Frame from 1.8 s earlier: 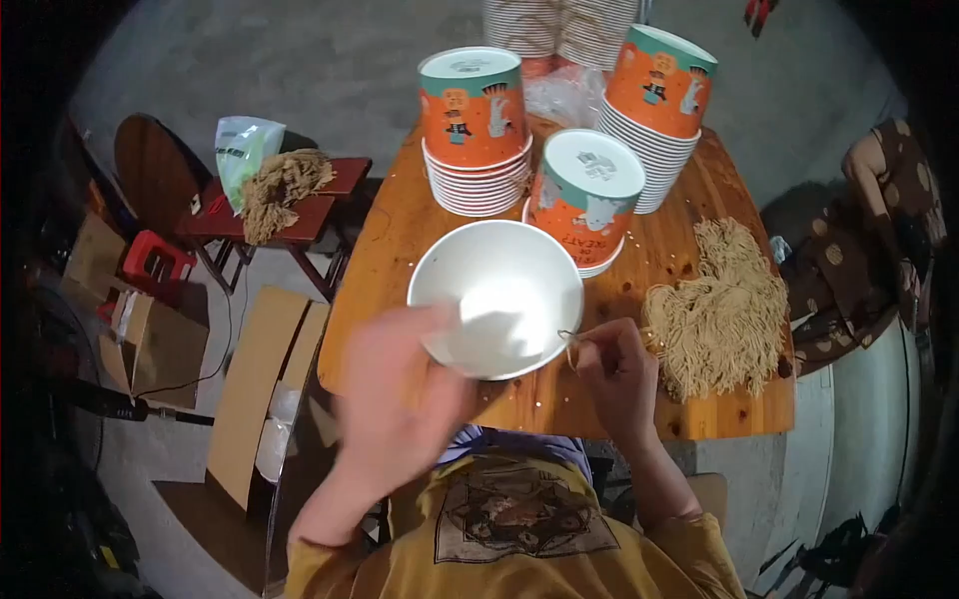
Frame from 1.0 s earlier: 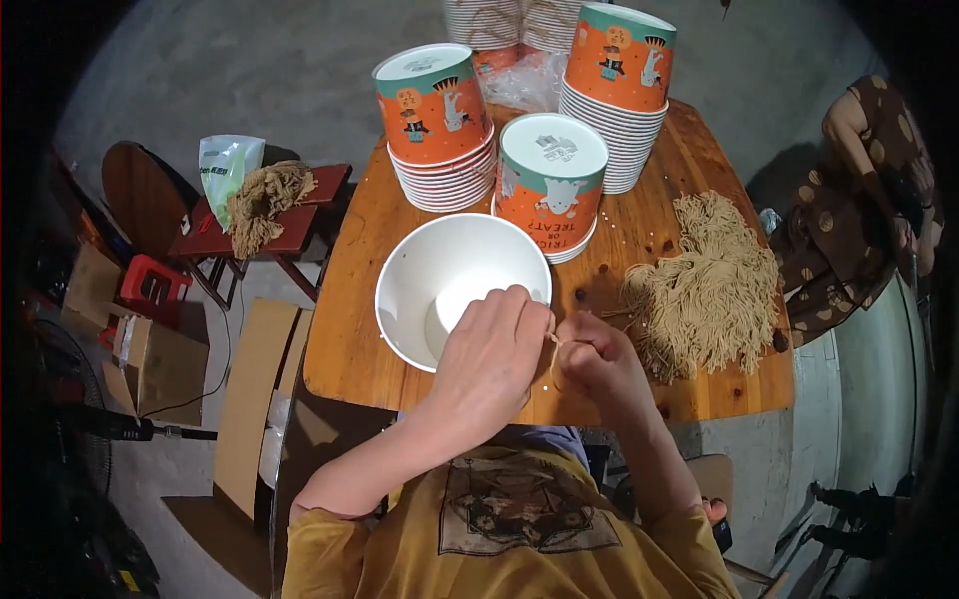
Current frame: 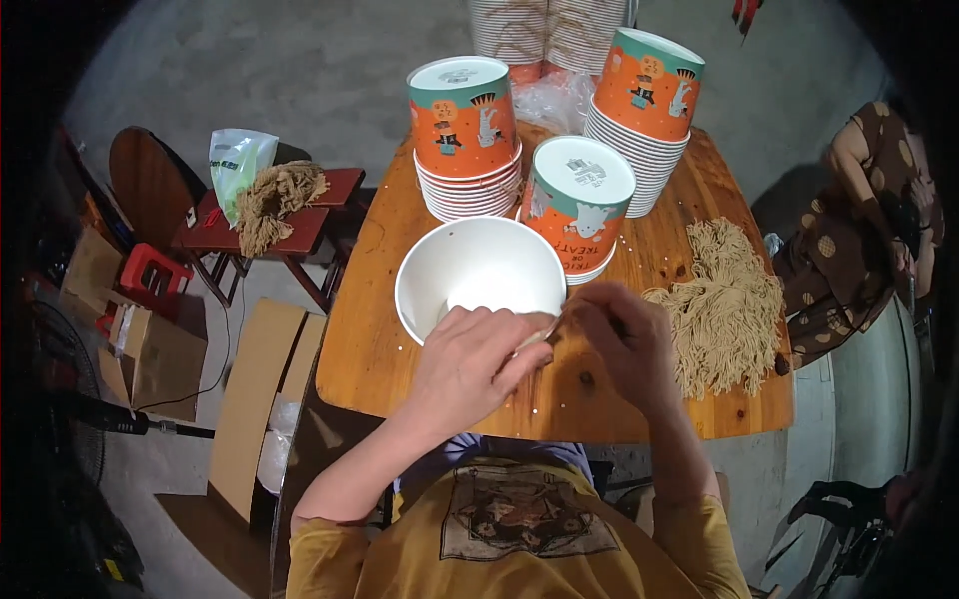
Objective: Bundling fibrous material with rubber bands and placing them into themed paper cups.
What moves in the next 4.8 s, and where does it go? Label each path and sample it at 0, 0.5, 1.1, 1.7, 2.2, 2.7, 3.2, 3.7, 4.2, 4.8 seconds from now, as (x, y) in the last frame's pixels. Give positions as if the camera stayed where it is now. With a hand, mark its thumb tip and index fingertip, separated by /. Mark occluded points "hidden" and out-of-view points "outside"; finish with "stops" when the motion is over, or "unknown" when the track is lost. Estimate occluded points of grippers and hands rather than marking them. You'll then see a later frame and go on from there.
orange Halloween paper bucket with white interior: (479, 285) (472, 277) (473, 294) (470, 294) (461, 278) (437, 266) (439, 262) (439, 262) (441, 261) (449, 262)
strand of tan twine: (551, 325) (543, 331) (501, 306) (483, 304) (534, 250) (528, 266) (455, 261) (517, 276) (529, 276) (500, 268)
left hand: (541, 351)/(540, 327) (520, 350)/(516, 338) (507, 372)/(486, 347) (497, 374)/(490, 361) (371, 297)/(384, 289) (367, 251)/(375, 248) (532, 312)/(533, 286) (509, 272)/(509, 277) (497, 311)/(489, 280) (501, 322)/(509, 308)
right hand: (580, 308)/(577, 304) (564, 328)/(566, 317) (508, 255)/(516, 258) (486, 269)/(499, 269) (692, 238)/(679, 212) (694, 264)/(676, 255) (539, 322)/(546, 318) (540, 305)/(540, 300) (566, 273)/(571, 263) (522, 315)/(517, 323)

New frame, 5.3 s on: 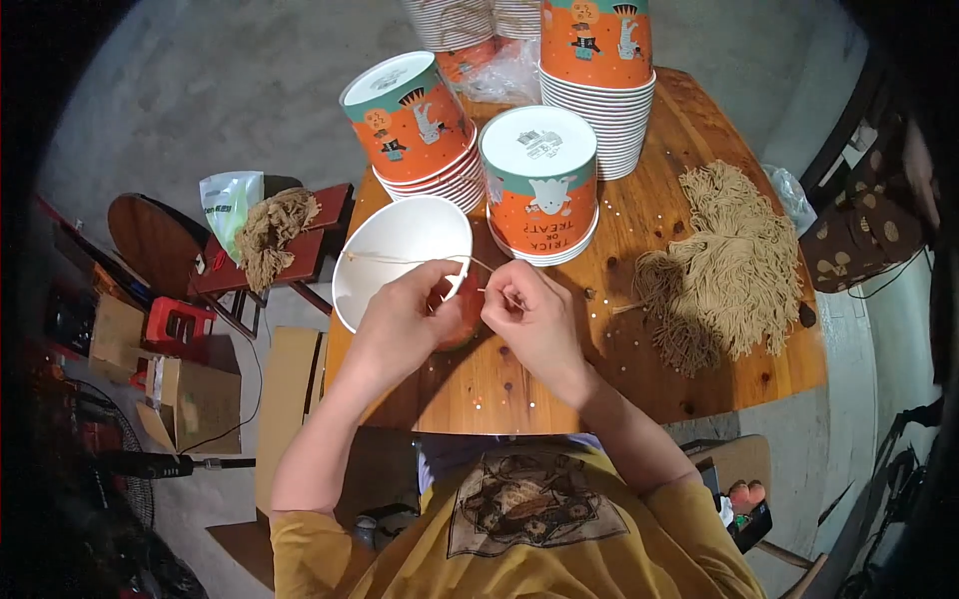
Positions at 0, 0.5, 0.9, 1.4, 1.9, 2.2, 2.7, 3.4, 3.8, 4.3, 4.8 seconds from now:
orange Halloween paper bucket with white interior: (408, 270) (410, 281) (410, 280) (428, 277) (431, 281) (443, 288) (454, 291) (461, 298) (463, 296) (466, 295) (453, 300)
strand of tan twine: (456, 258) (406, 262) (388, 260) (477, 265) (501, 268) (500, 278) (431, 272) stops
left hand: (456, 306)/(454, 281) (431, 304)/(438, 263) (437, 310)/(446, 268) (482, 293)/(487, 297) (472, 277)/(470, 279) (485, 260)/(489, 269) (520, 292)/(525, 290) (523, 300)/(525, 295) (537, 297)/(537, 288) (538, 310)/(543, 299) (528, 313)/(530, 310)
right hand: (489, 300)/(500, 292) (470, 289)/(478, 282) (475, 287)/(481, 282) (505, 292)/(514, 291) (536, 308)/(544, 304) (523, 321)/(531, 314) (545, 298)/(547, 303) (521, 298)/(527, 284) (523, 301)/(535, 289) (520, 290)/(529, 286) (523, 272)/(531, 265)

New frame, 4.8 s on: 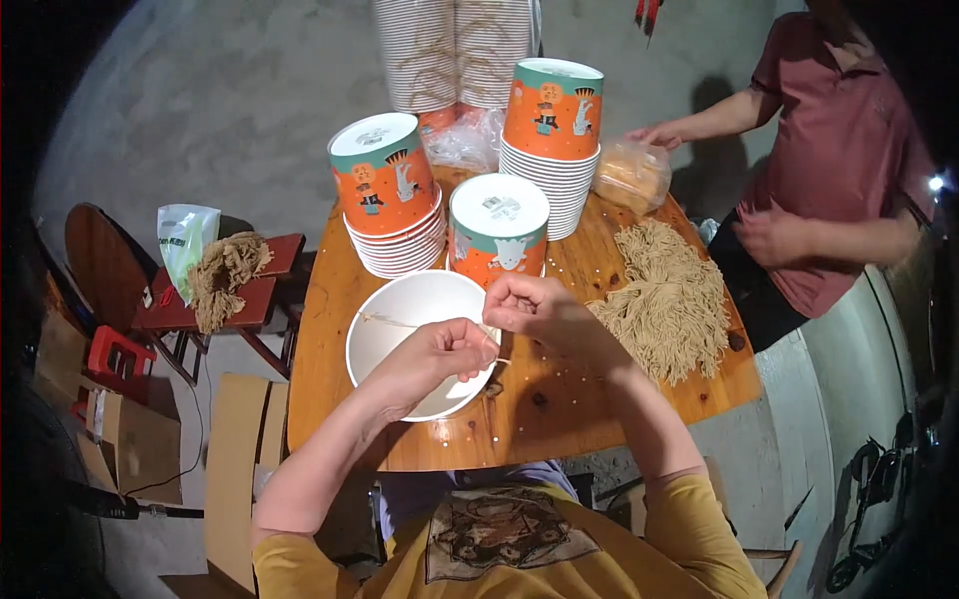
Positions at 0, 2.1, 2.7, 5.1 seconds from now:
orange Halloween paper bucket with white interior: (424, 343) (425, 328) (431, 328) (454, 318)
strand of tan twine: (405, 325) (400, 320) (399, 318) (436, 315)
left hand: (491, 352)/(491, 351) (513, 332)/(507, 340) (509, 330)/(505, 331) (532, 342)/(523, 328)
right hand: (486, 317)/(491, 312) (353, 535)/(362, 518) (528, 511)/(575, 532) (550, 316)/(550, 320)

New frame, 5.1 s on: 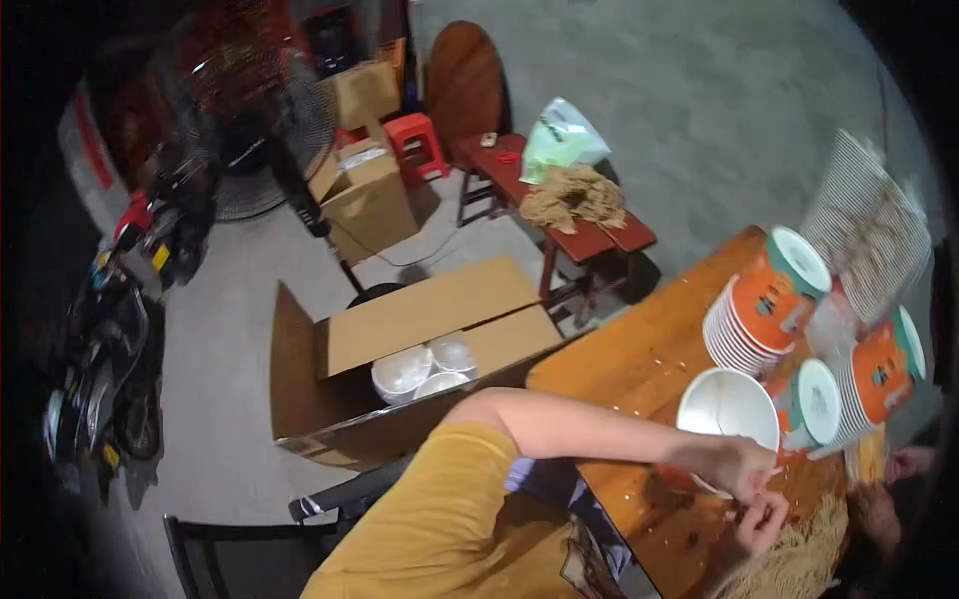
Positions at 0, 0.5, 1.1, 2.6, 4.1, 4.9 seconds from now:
orange Halloween paper bucket with white interior: (724, 430) (697, 411) (706, 419) stops
strand of tan twine: (718, 415) (689, 391) (703, 388) (706, 392) (720, 410) (716, 404)
left hand: (739, 499)/(746, 485) (739, 469)/(737, 464) (732, 464)/(740, 462) (713, 473)/(726, 458) (717, 468)/(716, 462) (717, 470)/(724, 456)
right hand: (761, 495)/(757, 496) (748, 482)/(744, 479) (720, 486)/(735, 479) (739, 481)/(750, 480) (718, 481)/(731, 478) (722, 482)/(733, 481)

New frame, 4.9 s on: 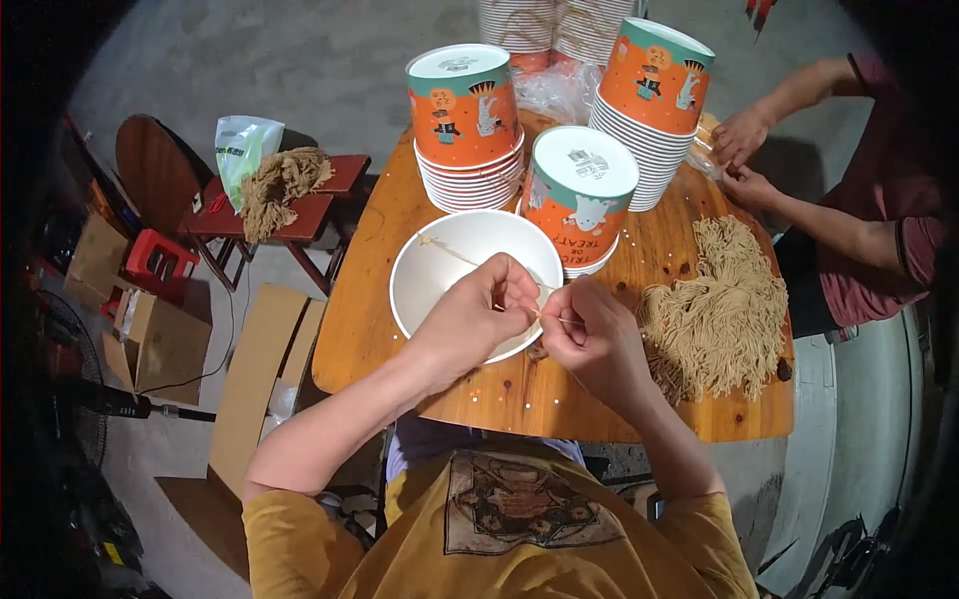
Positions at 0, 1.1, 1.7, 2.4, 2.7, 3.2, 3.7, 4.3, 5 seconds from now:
strand of tan twine: (470, 264) (472, 263) (470, 266) (475, 266) (479, 268) (483, 265) (490, 268) stops
left hand: (531, 318)/(528, 300) (534, 315)/(528, 281) (536, 318)/(531, 285) (538, 304)/(534, 300) (534, 328)/(540, 307) (526, 318)/(523, 310) (527, 314)/(520, 311) (528, 317)/(522, 318) (540, 329)/(531, 323)

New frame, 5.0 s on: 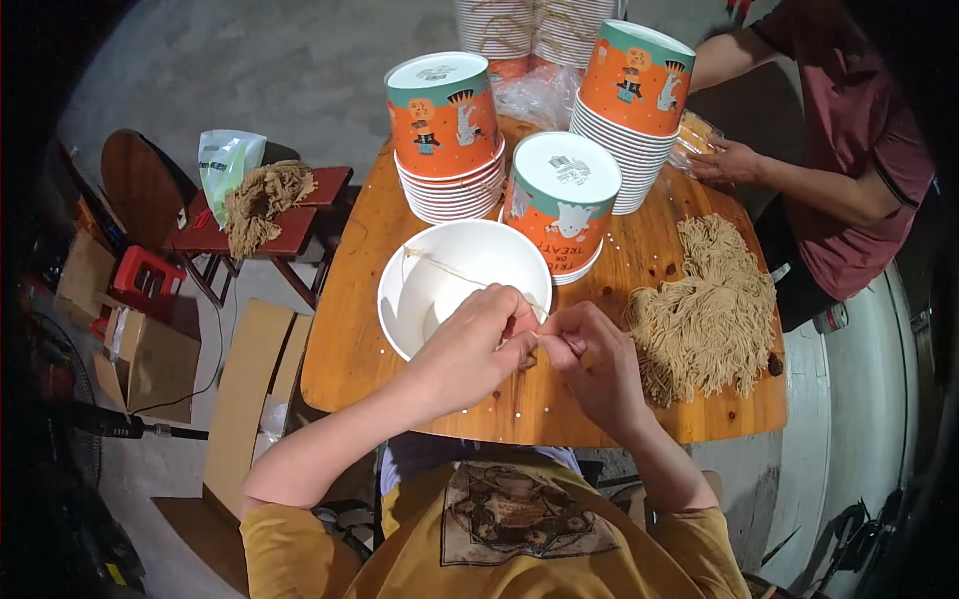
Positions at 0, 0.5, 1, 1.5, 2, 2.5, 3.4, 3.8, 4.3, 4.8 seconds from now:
orange Halloween paper bucket with white interior: (463, 295) (462, 292) (464, 293) (467, 295) (469, 296) (462, 296) (434, 291) (395, 374) (448, 70) (444, 97)
strand of tan twine: (474, 282) (472, 282) (475, 280) (473, 284) (477, 283) (503, 266) (472, 269) (459, 287) hidden hidden
left hand: (525, 338)/(515, 333) (526, 334)/(518, 328) (524, 333)/(518, 324) (518, 331)/(515, 328) (526, 334)/(519, 329) (457, 382)/(456, 367) (469, 359)/(480, 331) (377, 315)/(389, 266) (363, 26)/(397, 36) (423, 100)/(393, 61)
right hand: (546, 342)/(554, 327) (544, 346)/(554, 327) (553, 340)/(555, 335) (560, 343)/(565, 337) (544, 349)/(557, 338) (571, 329)/(576, 320) (503, 355)/(502, 341) (534, 313)/(537, 282) (515, 83)/(529, 31) (496, 97)/(499, 90)

